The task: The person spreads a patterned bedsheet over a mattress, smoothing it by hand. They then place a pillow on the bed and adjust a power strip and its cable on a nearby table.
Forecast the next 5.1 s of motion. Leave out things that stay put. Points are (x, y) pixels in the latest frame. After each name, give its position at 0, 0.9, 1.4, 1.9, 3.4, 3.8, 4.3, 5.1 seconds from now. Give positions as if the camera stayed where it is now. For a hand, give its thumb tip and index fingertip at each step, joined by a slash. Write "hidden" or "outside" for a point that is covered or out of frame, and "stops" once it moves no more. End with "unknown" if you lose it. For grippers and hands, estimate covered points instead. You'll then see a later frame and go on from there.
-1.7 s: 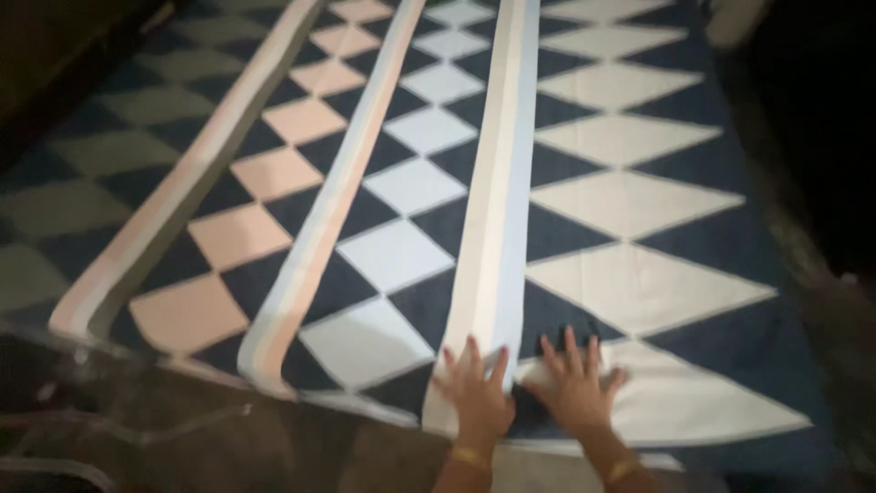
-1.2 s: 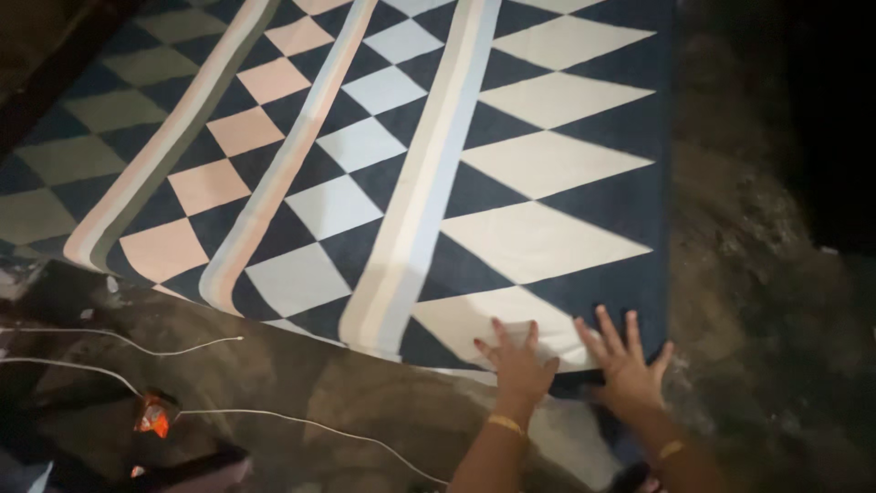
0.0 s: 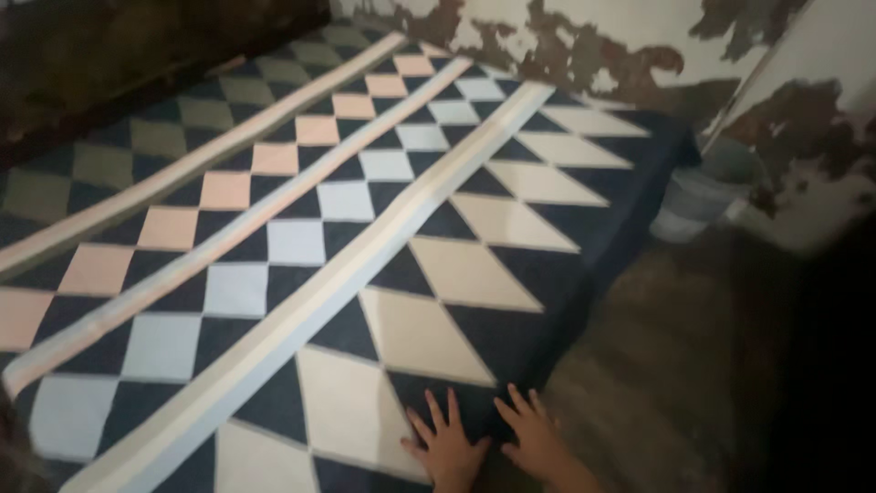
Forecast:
navy diamond-patterned bedsheet: (335, 233) (412, 197) (433, 200) (411, 191) (467, 252) (451, 260) (449, 253) (514, 185)
left hand: (489, 435)/(449, 384) (574, 259)/(547, 248) (571, 265)/(548, 253) (539, 324)/(519, 287) (518, 352)/(497, 311) (538, 354)/(496, 312) (574, 288)/(530, 272) (553, 237)/(525, 232)
right hand: (506, 452)/(498, 404) (568, 261)/(546, 242) (570, 266)/(548, 247) (594, 284)/(550, 251) (583, 280)/(539, 257) (582, 282)/(530, 261) (556, 287)/(531, 254) (572, 200)/(560, 184)

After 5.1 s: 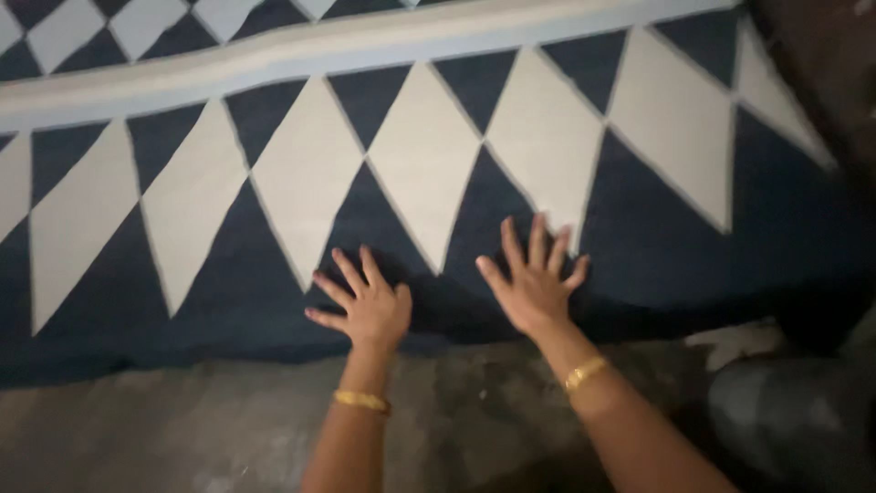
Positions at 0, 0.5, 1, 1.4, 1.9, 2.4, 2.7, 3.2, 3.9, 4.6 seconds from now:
navy diamond-patterned bedsheet: (411, 164) (480, 136) (427, 125) (419, 182) (376, 205) (395, 202) (433, 196) (395, 182) (108, 233) (149, 241)
left hand: (407, 286)/(360, 245) (565, 260)/(528, 218) (531, 261)/(494, 225) (360, 335)/(379, 332) (399, 364)/(409, 354) (387, 345)/(329, 361) (559, 256)/(533, 215) (543, 274)/(532, 233) (138, 350)/(131, 329) (211, 375)/(228, 377)
right hand: (485, 264)/(511, 223) (707, 232)/(743, 190) (737, 248)/(796, 246) (610, 314)/(548, 294) (568, 349)/(543, 345) (680, 332)/(684, 333) (575, 242)/(588, 204) (719, 233)/(772, 209) (192, 350)/(190, 328) (159, 357)/(166, 327)

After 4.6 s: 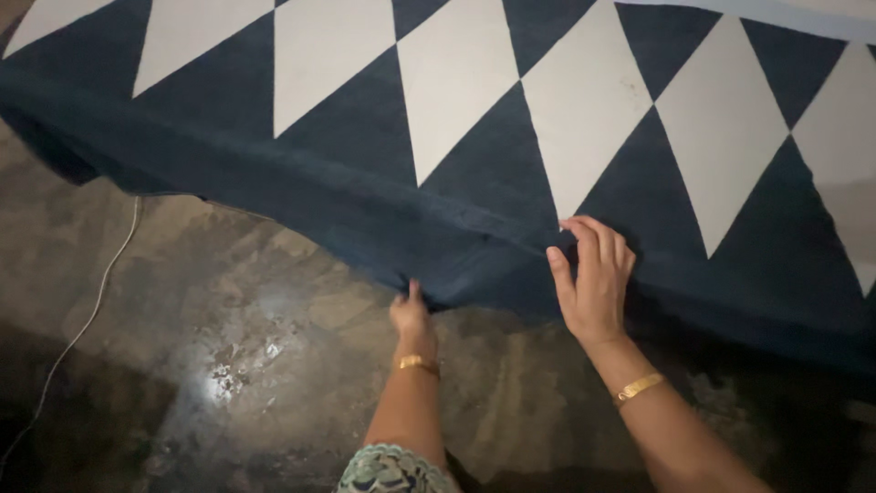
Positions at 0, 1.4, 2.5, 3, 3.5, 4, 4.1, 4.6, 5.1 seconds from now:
navy diamond-patterned bedsheet: (479, 123) (510, 162) (343, 54) (245, 27) outside outside outside outside outside
left hand: (424, 274)/(425, 281) (440, 301)/(452, 311) (291, 136)/(250, 108) (108, 70)/(45, 40) (104, 79)/(85, 58) (62, 59)/(60, 48) (90, 88)/(101, 96) (104, 117)/(119, 128) (53, 77)/(66, 65)
right hand: (550, 252)/(564, 225) (549, 235)/(566, 201) (375, 192)/(368, 150) (117, 103)/(102, 60) (122, 98)/(103, 62) (77, 64)/(82, 22) (61, 61)/(76, 18) (49, 71)/(75, 22) (85, 111)/(82, 69)

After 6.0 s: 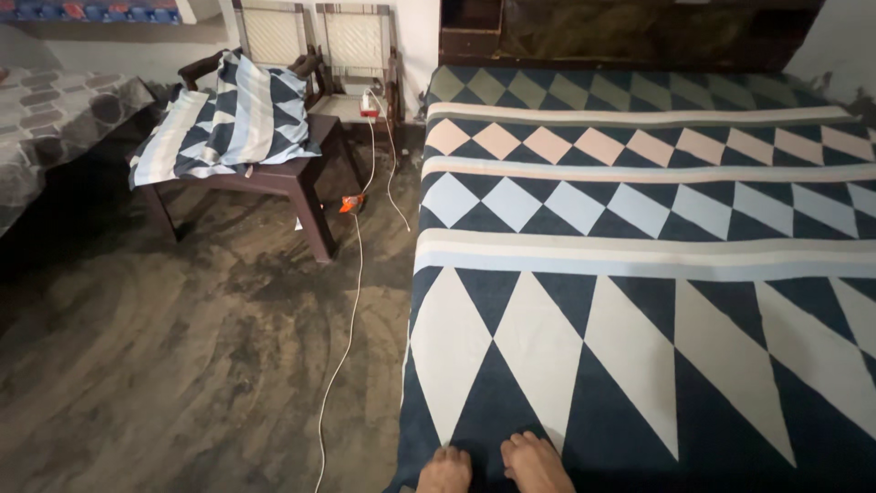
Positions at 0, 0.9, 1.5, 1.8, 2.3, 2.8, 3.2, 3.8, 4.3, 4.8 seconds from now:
navy diamond-patterned bedsheet: (643, 246) (643, 246) (643, 246) (643, 246) (643, 246) (643, 246) (472, 81) (471, 87) (459, 73) (471, 85)
left hand: (464, 455)/(462, 455) (428, 390)/(418, 336) (375, 179)/(378, 141) (387, 129)/(389, 98) (404, 79)/(402, 62) (432, 88)/(430, 94) (446, 90)/(442, 95) (430, 111)/(428, 121) (424, 89)/(427, 91) (445, 122)/(443, 128)
right hand: (511, 473)/(511, 461) (467, 356)/(501, 326) (400, 168)/(430, 145) (413, 125)/(436, 107) (419, 72)/(437, 58) (432, 94)/(452, 83) (437, 92)/(452, 72) (436, 80)/(457, 69) (437, 75)/(439, 74) (435, 66)/(435, 67)

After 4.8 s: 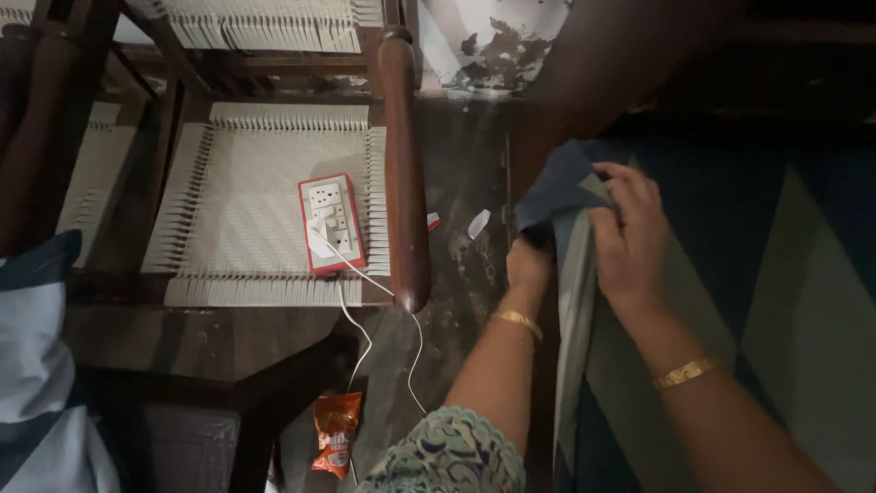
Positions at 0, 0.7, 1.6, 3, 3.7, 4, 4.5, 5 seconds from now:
navy diamond-patterned bedsheet: (739, 315) (718, 311) (730, 299) hidden outside stops
purple pillow in patterned pillowcase: (41, 383) (41, 383) (41, 383) (63, 483) outside outside outside outside
left hand: (551, 239)/(540, 244) (494, 240)/(521, 241) (584, 186)/(559, 166) outside unknown
right hand: (597, 210)/(590, 197) (578, 196)/(640, 152) (582, 215)/(632, 162) outside outside outside outside outside

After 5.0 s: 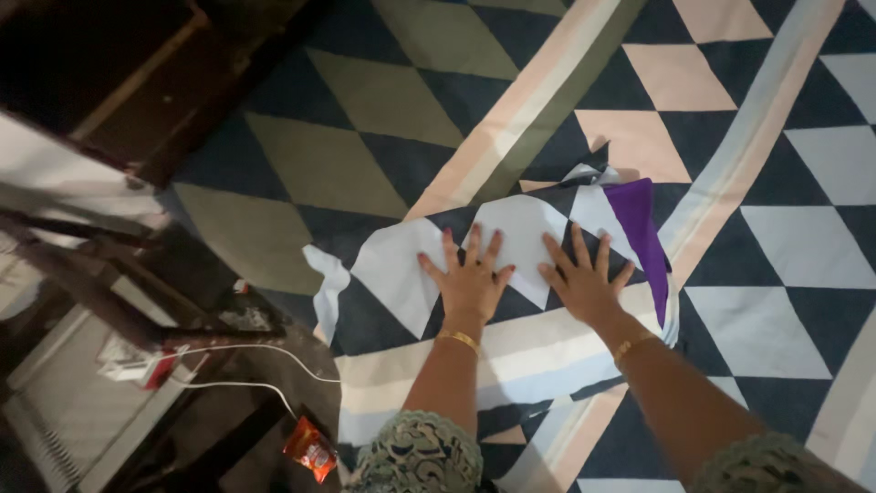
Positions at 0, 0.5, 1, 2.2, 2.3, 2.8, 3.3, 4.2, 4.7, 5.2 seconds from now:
purple pillow in patterned pillowcase: (493, 315) (495, 306) (501, 307) outside (806, 303) (662, 286) (673, 215) (684, 338) (639, 293) (615, 243)
left hand: (512, 267)/(498, 233) (486, 218)/(466, 197) (496, 216)/(500, 202) unknown
right hand: (542, 270)/(547, 238) (549, 212)/(601, 189) (648, 214)/(657, 218) unknown

